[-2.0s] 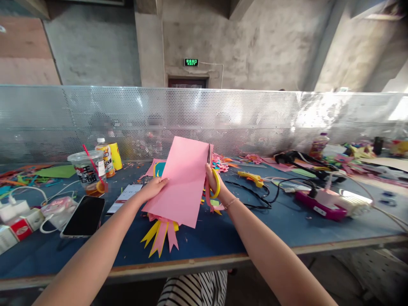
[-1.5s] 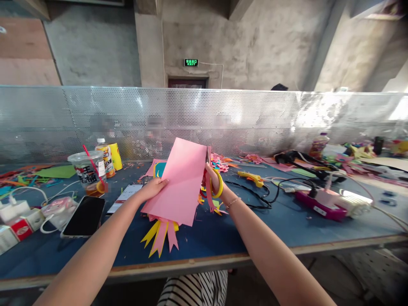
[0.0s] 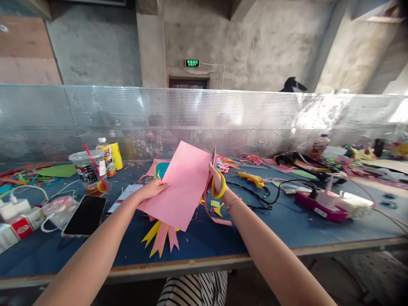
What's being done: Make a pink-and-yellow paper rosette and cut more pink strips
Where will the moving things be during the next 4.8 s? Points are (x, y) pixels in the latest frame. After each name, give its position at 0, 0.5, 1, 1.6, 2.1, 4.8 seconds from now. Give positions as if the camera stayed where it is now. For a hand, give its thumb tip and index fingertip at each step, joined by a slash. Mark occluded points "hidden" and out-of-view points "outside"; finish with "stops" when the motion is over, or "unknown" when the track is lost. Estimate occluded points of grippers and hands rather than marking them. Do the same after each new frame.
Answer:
pink paper sheet: (180, 185) (177, 184) (153, 165) (163, 176) stops
red and yellow scissors: (215, 173) (215, 173) (213, 173) (211, 170) (209, 168) (202, 186)
pink paper strip: (208, 207) (207, 206) (206, 203) (200, 192) (196, 189) (172, 178)
left hand: (170, 185)/(162, 191) (169, 184)/(167, 188) (158, 176)/(158, 178) (178, 181)/(178, 174) (195, 197)/(193, 191) (164, 179)/(161, 182)
right hand: (210, 162)/(198, 170) (210, 163)/(203, 174) (208, 166)/(204, 172) (210, 161)/(205, 164) (214, 160)/(206, 164) (199, 185)/(199, 189)

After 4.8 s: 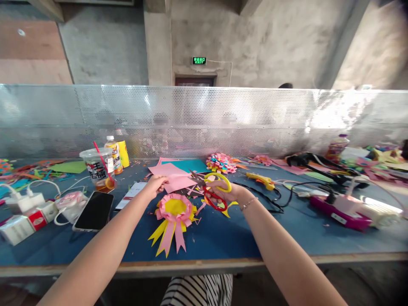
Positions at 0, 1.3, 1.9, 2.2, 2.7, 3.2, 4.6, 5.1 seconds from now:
red and yellow scissors: (211, 186) (202, 187) (206, 183) (212, 186) (217, 196) stops
pink paper strip: (178, 177) (178, 180) (177, 175) (176, 171) (174, 164) (186, 175) (183, 175) (181, 178)
yellow hot glue gun: (262, 180) (262, 180) (262, 180) (262, 180) (262, 180) (262, 180) (259, 179) (249, 179)
right hand: (207, 185)/(206, 189) (195, 183)/(195, 188) (201, 186)/(201, 182) (213, 186)/(211, 182) (214, 185)/(212, 186) (197, 180)/(193, 173) (260, 184)/(266, 181) (252, 183)/(256, 183)

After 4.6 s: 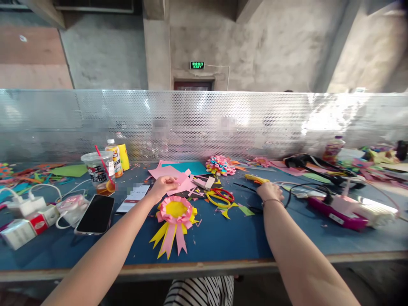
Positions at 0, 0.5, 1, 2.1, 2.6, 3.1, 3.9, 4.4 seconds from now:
yellow hot glue gun: (258, 180) (248, 181) (244, 163) (210, 166) (209, 166) (210, 166) (214, 167) hidden
right hand: (259, 186)/(265, 182) (251, 184)/(255, 185) (245, 169)/(248, 167) (213, 176)/(218, 167) (213, 176)/(217, 168) (213, 177)/(217, 168) (216, 176)/(223, 168) unknown

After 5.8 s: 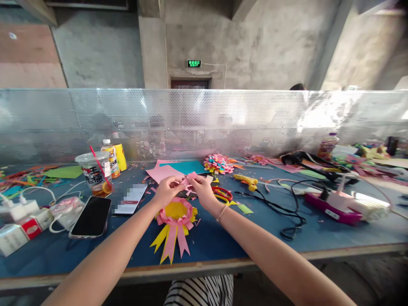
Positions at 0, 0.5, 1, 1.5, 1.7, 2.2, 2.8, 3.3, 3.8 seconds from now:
pink paper strip: (187, 179) (186, 181) (187, 181) (187, 179) (183, 175) (179, 175) (183, 180) stops
yellow hot glue gun: (247, 181) (247, 181) (247, 181) (247, 181) (247, 181) (228, 173) (206, 164) stops
left hand: (185, 184)/(184, 183) (186, 185)/(184, 187) (187, 185)/(184, 186) (186, 185)/(183, 186) (181, 181)/(178, 183) (177, 180)/(175, 183) (181, 185)/(177, 186) stops
right hand: (188, 177)/(186, 180) (188, 176)/(186, 181) (191, 174)/(186, 177) (191, 173)/(184, 178) (210, 177)/(212, 181) unknown

